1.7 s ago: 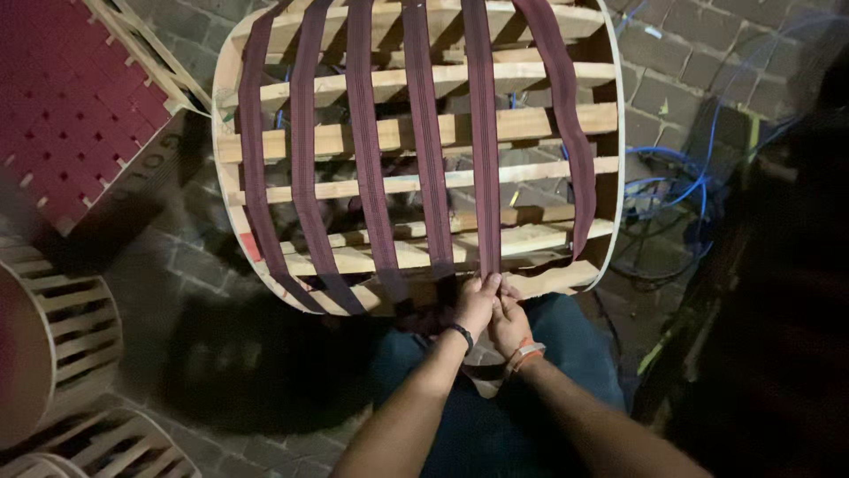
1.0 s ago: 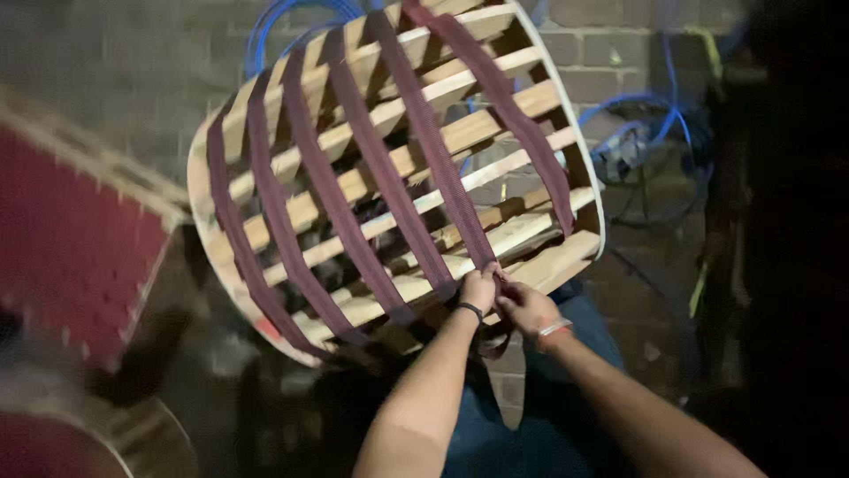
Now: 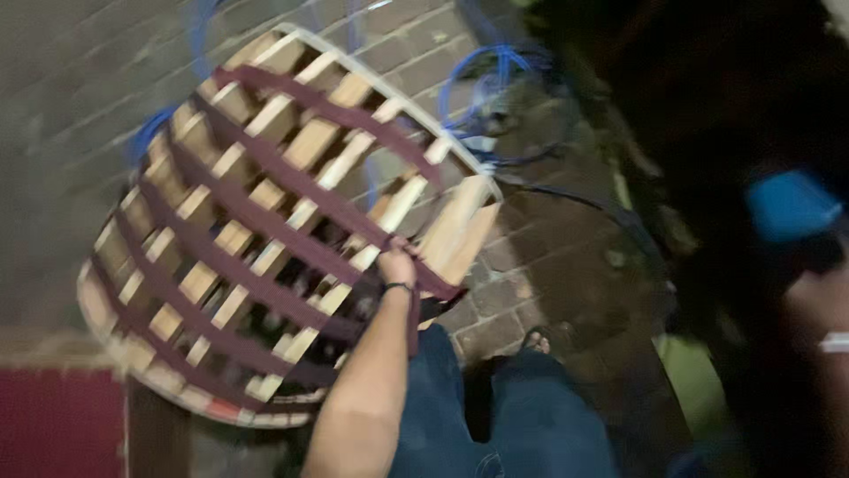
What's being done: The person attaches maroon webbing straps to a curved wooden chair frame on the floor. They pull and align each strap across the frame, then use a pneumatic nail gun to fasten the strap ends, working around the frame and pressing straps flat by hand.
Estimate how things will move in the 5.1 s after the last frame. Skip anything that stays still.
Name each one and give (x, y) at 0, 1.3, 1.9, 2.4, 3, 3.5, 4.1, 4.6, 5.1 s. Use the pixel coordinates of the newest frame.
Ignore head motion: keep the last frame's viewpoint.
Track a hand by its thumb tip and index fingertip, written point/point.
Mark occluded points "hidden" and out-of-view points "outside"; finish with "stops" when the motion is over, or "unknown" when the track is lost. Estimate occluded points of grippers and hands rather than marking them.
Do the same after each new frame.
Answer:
blue pneumatic nail gun: (793, 219) (402, 243) (456, 167) (421, 134) (386, 117) (390, 118) (435, 188) (435, 201) (433, 200)
maroon webbing strap: (299, 183) (300, 166) (277, 161) stops
maroon webbing strap: (338, 113) (338, 113) (338, 113) (304, 95) (289, 109) (329, 144) (327, 145) (335, 144) (336, 142)
left hand: (389, 232)/(406, 240) (408, 235)/(413, 231) (303, 130)/(287, 120) (244, 26)/(253, 38) (368, 154)/(386, 160) (422, 218)/(426, 221) (415, 215)/(423, 218) (433, 239)/(429, 231) (433, 220)/(431, 216)
right hand: (759, 282)/(809, 252) (418, 260)/(420, 244) (468, 193)/(474, 184) (430, 164)/(431, 159) (392, 140)/(409, 144) (395, 141)/(407, 131) (437, 210)/(438, 199) (437, 220)/(444, 212) (432, 220)/(439, 214)

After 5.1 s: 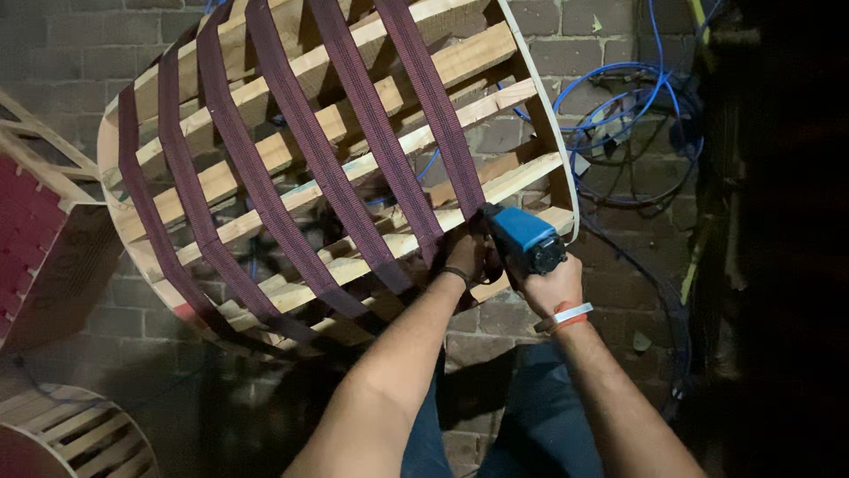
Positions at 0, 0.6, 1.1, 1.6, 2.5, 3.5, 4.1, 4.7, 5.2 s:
curved wooden chair frame: (338, 166) (338, 166) (338, 166) (326, 141) (318, 141) (299, 150) stops
blue pneumatic nail gun: (524, 242) (523, 240) (524, 161) (506, 154) (474, 134) (426, 39) (408, 2) outside outside
left hand: (495, 239)/(494, 233) (497, 242)/(501, 230) (354, 134)/(330, 96) (353, 144)/(340, 109) (364, 126)/(330, 93) (366, 144)/(345, 114) (364, 152)/(349, 123) stops
right hand: (507, 257)/(517, 252) (507, 262)/(517, 263) (505, 191)/(512, 169) (498, 184)/(502, 177) (460, 165)/(465, 163) (418, 68)/(429, 67) (401, 34)/(406, 34) outside outside

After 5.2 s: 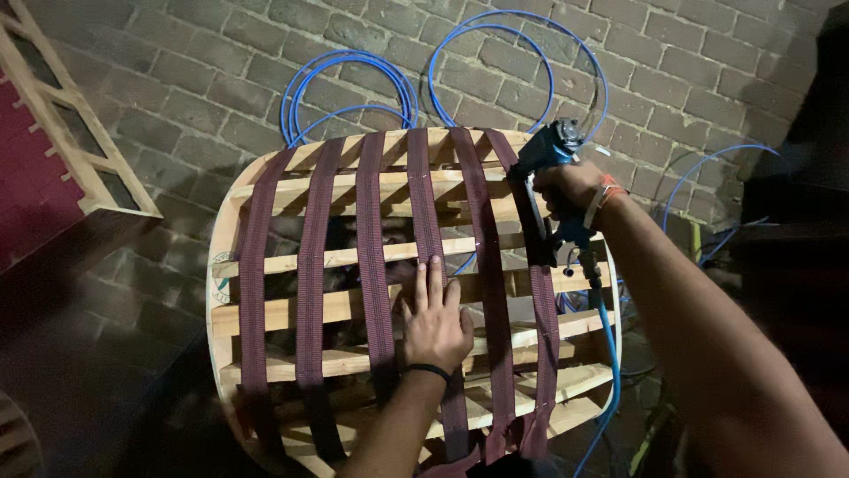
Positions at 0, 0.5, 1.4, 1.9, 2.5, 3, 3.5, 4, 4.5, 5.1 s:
curved wooden chair frame: (411, 299) (411, 299) (420, 264) (422, 277) (444, 310) (437, 334) (437, 334) (433, 328) (432, 309) (459, 336)
blue pneumatic nail gun: (548, 157) (505, 156) (531, 183) (537, 180) outside outside hidden hidden hidden hidden
left hand: (463, 314)/(453, 282) (458, 316)/(453, 284) (452, 223)/(431, 199) (444, 219)/(428, 198) (530, 378)/(508, 314) (536, 388)/(517, 321) (559, 402)/(541, 334) (542, 408)/(529, 342) (433, 445)/(375, 393) outside/(406, 474)
right hand: (539, 181)/(543, 189) (497, 182)/(507, 190) (525, 203)/(525, 212) (529, 197)/(530, 208) outside outside unknown

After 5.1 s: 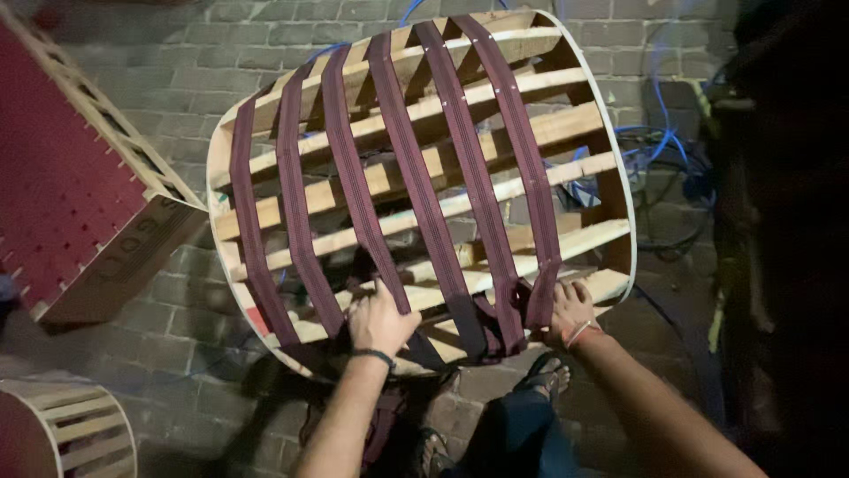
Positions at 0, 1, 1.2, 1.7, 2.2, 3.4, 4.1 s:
curved wooden chair frame: (422, 193) (480, 342) (475, 350) (459, 352) (460, 267) (463, 175) (472, 145)
maroon webbing strap: (471, 166) (471, 166) (471, 166) (471, 166) (471, 166) (484, 169) (493, 123)
left hand: (410, 315)/(382, 284) outside/(428, 462) outside/(415, 456) (418, 308)/(388, 241) (529, 300)/(484, 226) (499, 128)/(505, 85) (480, 270)/(461, 206)
right hand: (541, 335)/(539, 295) outside/(582, 467) outside (586, 400)/(598, 390) (538, 181)/(552, 165) (534, 241)/(551, 219) (550, 200)/(535, 151)

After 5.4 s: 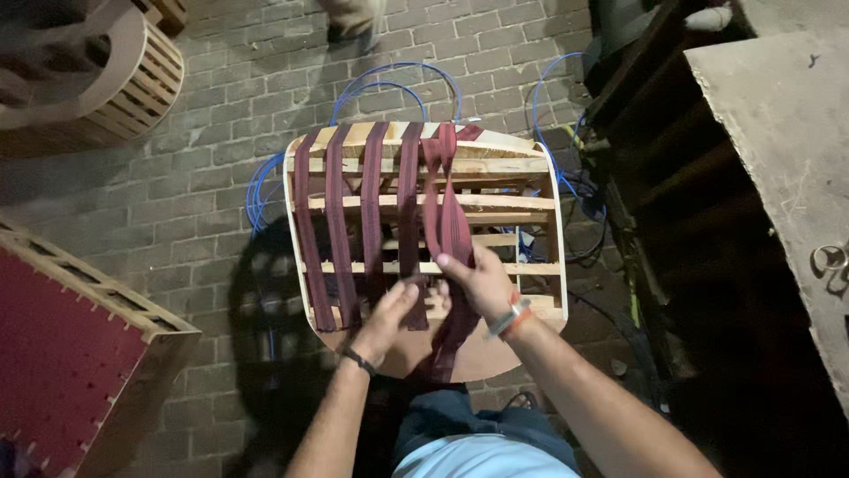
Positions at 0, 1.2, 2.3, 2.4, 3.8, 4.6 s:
maroon webbing strap: (451, 246) (457, 234) (450, 231) (456, 233) (445, 219) (453, 239)
maroon webbing strap: (458, 219) (481, 304) (494, 245) stops
left hand: (420, 286)/(436, 288) (454, 280)/(458, 271) (429, 212)/(455, 234) (447, 205)/(470, 226) (448, 237)/(458, 254) (460, 352)/(465, 370)
right hand: (443, 257)/(438, 261) (486, 376)/(483, 351) (446, 248)/(438, 258) (446, 261)/(437, 271) (470, 274)/(471, 249) (471, 284)/(467, 248)

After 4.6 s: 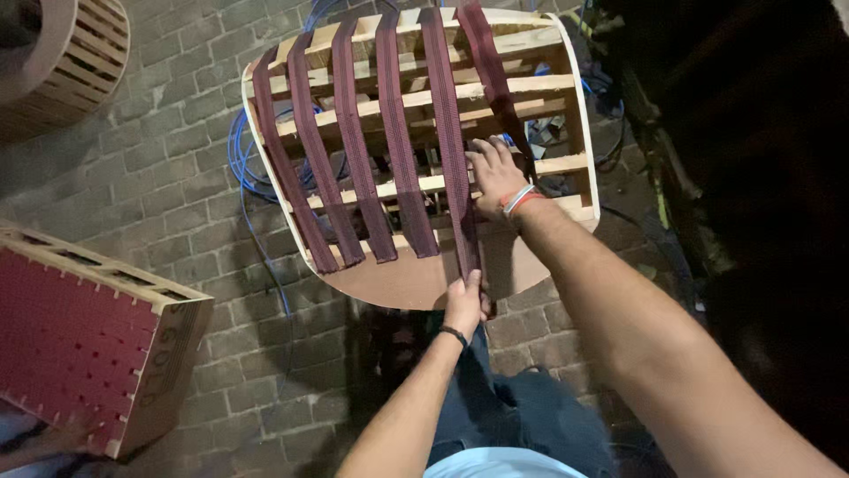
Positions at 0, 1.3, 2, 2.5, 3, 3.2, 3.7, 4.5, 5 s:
blue pneumatic nail gun: hidden hidden (510, 258) (500, 245) (516, 249) (511, 246) (496, 248) (569, 262) (591, 219)
maroon webbing strap: (452, 153) (455, 163) (446, 166) (448, 161) (451, 160) (448, 163) stops
maroon webbing strap: (499, 93) (499, 93) (499, 93) (499, 93) (499, 93) (499, 93) (499, 93) (499, 93) (498, 70)
left hand: (477, 270)/(486, 288) (464, 263)/(471, 282) (491, 261)/(500, 278) (496, 257)/(506, 272) (496, 251)/(503, 263) (494, 256)/(505, 268) (495, 265)/(510, 282) (455, 267)/(451, 257) (491, 45)/(469, 43)

